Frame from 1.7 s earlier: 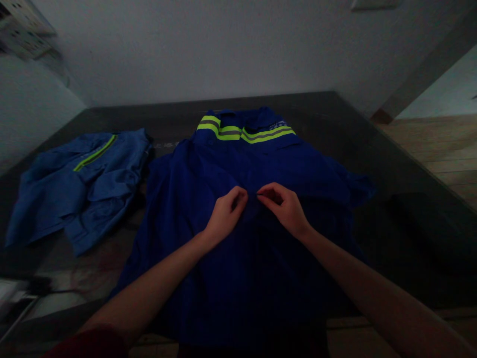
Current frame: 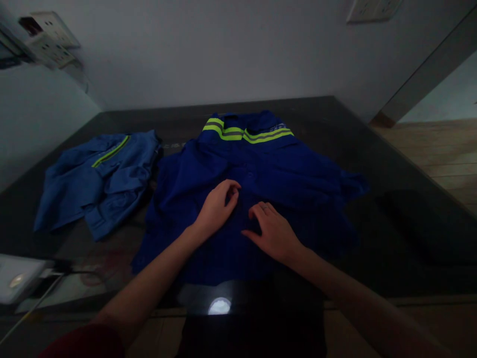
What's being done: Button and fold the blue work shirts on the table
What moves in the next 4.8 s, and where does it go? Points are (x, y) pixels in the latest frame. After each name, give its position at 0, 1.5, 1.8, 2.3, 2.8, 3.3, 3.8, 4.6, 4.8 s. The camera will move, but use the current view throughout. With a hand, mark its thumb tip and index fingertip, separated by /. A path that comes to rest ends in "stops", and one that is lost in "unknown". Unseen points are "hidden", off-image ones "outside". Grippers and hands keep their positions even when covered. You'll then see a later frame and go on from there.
left hand: (237, 195)/(241, 189) (248, 221)/(246, 220) (247, 220)/(244, 222) (246, 218)/(243, 220) (247, 218)/(243, 220) (244, 217)/(246, 220) (244, 218)/(247, 219) (247, 214)/(244, 222) (245, 216)/(244, 222)
right hand: (244, 231)/(248, 222) (260, 214)/(256, 212) (257, 216)/(254, 216) (258, 215)/(254, 214) (256, 218)/(250, 214) (253, 215)/(251, 215) (252, 215)/(252, 215) (252, 216)/(253, 219) (251, 215)/(255, 218)

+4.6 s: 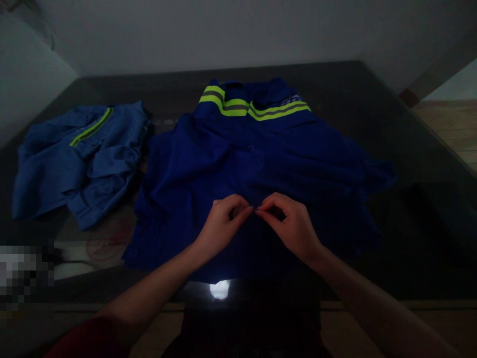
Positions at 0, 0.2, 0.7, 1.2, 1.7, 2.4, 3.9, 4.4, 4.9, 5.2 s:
left hand: (252, 208)/(248, 216) (250, 209)/(248, 216) (251, 209)/(247, 217) (253, 212)/(251, 216) (252, 215)/(246, 220) (251, 208)/(248, 215) (244, 199)/(244, 202) (253, 231)/(251, 234) (257, 240)/(254, 234) (260, 256)/(257, 244)
right hand: (258, 210)/(260, 214) (258, 209)/(262, 213) (256, 206)/(261, 209) (257, 210)/(262, 211) (257, 206)/(265, 211) (263, 205)/(263, 208) (263, 252)/(256, 239) (270, 238)/(258, 230) (268, 235)/(264, 232) (279, 216)/(277, 215)

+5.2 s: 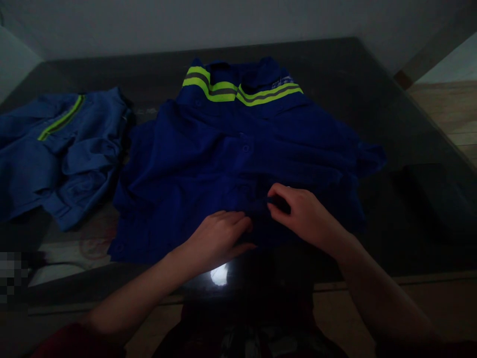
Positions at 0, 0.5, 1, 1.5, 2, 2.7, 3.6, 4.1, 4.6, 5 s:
left hand: (252, 245)/(249, 234) (251, 246)/(246, 243) (253, 229)/(249, 231) (248, 223)/(245, 225) (248, 221)/(244, 224) (244, 219)/(240, 223) (242, 217)/(240, 224) (244, 219)/(246, 225) (245, 224)/(247, 210) (245, 222)/(253, 212)
right hand: (270, 205)/(269, 204) (267, 201)/(268, 201) (261, 210)/(262, 213) (256, 215)/(256, 220) (257, 216)/(252, 220) (259, 219)/(252, 223) (255, 213)/(250, 216) (252, 222)/(256, 222) (256, 218)/(256, 222) (256, 220)/(257, 222)

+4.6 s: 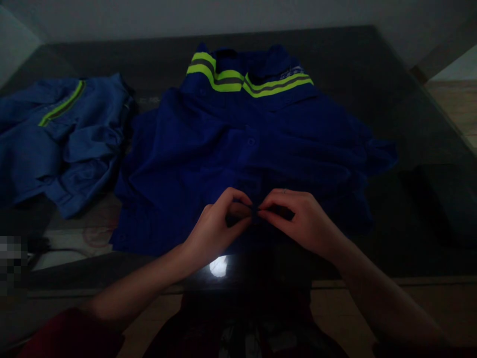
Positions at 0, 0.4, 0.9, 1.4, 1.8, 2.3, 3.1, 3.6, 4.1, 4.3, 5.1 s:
dark blue work shirt with reflective stripes: (250, 147) (251, 148) (250, 148) (250, 150) (251, 150) (251, 150) (251, 150) (250, 151) (249, 151) (249, 149) (249, 158)
left hand: (248, 219)/(250, 205) (248, 217)/(257, 207) (250, 220)/(256, 213) (253, 223)/(248, 223) (250, 223)/(248, 226) (247, 222)/(257, 223) (243, 212)/(252, 212) (243, 213)/(250, 219) (236, 209)/(245, 208) (240, 210)/(247, 206) (231, 250)/(252, 241)
right hand: (260, 213)/(260, 217) (260, 215)/(261, 217) (256, 218)/(259, 220) (252, 224)/(259, 222) (250, 218)/(257, 221) (252, 211)/(262, 219) (254, 206)/(263, 216) (252, 214)/(259, 217) (255, 229)/(253, 210) (262, 214)/(262, 214) (395, 200)/(376, 193)

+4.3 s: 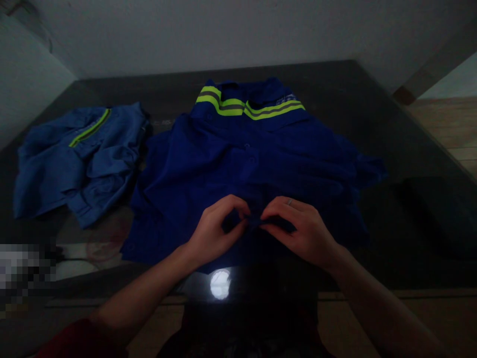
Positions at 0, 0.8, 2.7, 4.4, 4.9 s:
dark blue work shirt with reflective stripes: (249, 166) (249, 174) (250, 190) (249, 189) (247, 185)
left hand: (242, 220)/(248, 216) (234, 257)/(253, 248) (98, 284)/(118, 253) unknown
right hand: (261, 223)/(262, 223) (376, 209)/(361, 204) (431, 271)/(423, 251) (437, 300)/(419, 263) (402, 299)/(405, 257)

